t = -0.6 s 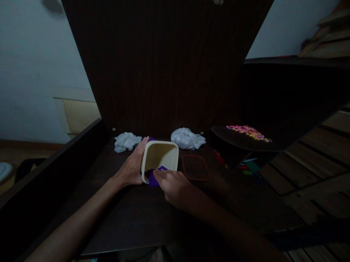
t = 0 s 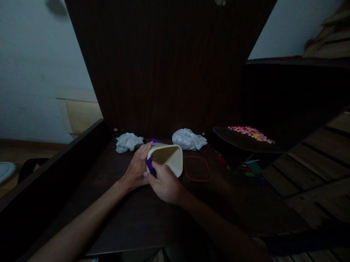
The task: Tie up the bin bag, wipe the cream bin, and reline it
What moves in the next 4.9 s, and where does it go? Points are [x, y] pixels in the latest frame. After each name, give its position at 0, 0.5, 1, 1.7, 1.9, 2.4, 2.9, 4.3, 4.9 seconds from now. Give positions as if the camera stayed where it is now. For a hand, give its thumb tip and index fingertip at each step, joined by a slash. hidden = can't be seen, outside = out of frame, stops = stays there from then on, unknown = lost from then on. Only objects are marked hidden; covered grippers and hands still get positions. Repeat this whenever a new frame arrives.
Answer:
cream plastic bin: [165, 162] [161, 165] [158, 163] [161, 166] [161, 166] [165, 168] stops
purple cloth: [151, 166] [154, 181] [164, 171] [152, 174] [154, 181] [164, 170] [154, 165] [155, 166] [167, 180]
left hand: [156, 169]/[152, 147] [155, 175]/[151, 148] [154, 177]/[148, 148] [155, 175]/[149, 150] [155, 177]/[150, 150] [161, 183]/[155, 153] [159, 182]/[151, 153] [158, 182]/[151, 152] [158, 186]/[152, 151]
right hand: [145, 174]/[144, 171] [151, 216]/[156, 176] [152, 203]/[159, 174] [130, 223]/[140, 172] [143, 234]/[146, 179] [147, 215]/[157, 179] [135, 206]/[144, 180] [131, 209]/[143, 185] [140, 253]/[158, 181]

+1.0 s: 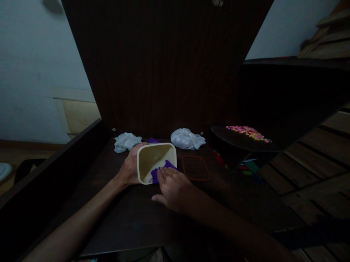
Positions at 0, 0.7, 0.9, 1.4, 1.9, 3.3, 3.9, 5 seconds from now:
cream plastic bin: [157, 163] [160, 166] [160, 165] [164, 168] [161, 167] stops
purple cloth: [162, 171] [151, 173] [153, 180] [163, 169] [153, 164] [154, 166] [166, 179] [152, 182]
left hand: [153, 176]/[146, 148] [154, 174]/[147, 150] [154, 177]/[148, 149] [160, 183]/[153, 153] [158, 181]/[150, 153] [157, 182]/[150, 152] [157, 186]/[150, 151] [155, 181]/[150, 150]
right hand: [151, 202]/[158, 173] [128, 222]/[139, 172] [142, 233]/[145, 179] [145, 215]/[156, 179] [134, 205]/[143, 180] [129, 208]/[141, 185] [139, 252]/[157, 181] [131, 245]/[143, 178]

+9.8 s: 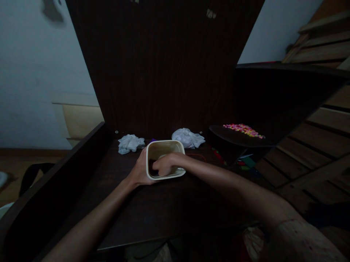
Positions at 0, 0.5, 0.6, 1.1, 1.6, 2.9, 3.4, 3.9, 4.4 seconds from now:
purple cloth: hidden hidden [163, 153] [163, 158] [163, 167] [160, 142] [162, 138] stops
left hand: [162, 175]/[156, 147] [161, 176]/[158, 149] [161, 176]/[158, 149] [161, 178]/[156, 148] [165, 176]/[156, 148] [169, 180]/[158, 150] [169, 179]/[157, 150] [171, 178]/[159, 149] [143, 160]/[141, 145]

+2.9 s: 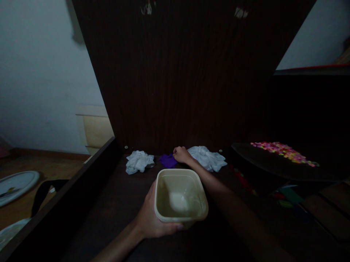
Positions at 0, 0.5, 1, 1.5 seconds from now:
left hand: [180, 227]/[168, 178] [181, 225]/[167, 177] [184, 224]/[169, 175] [150, 184]/[150, 165]
right hand: [167, 154]/[168, 152] [179, 154]/[173, 159] [199, 228]/[186, 176] [191, 222]/[189, 175]

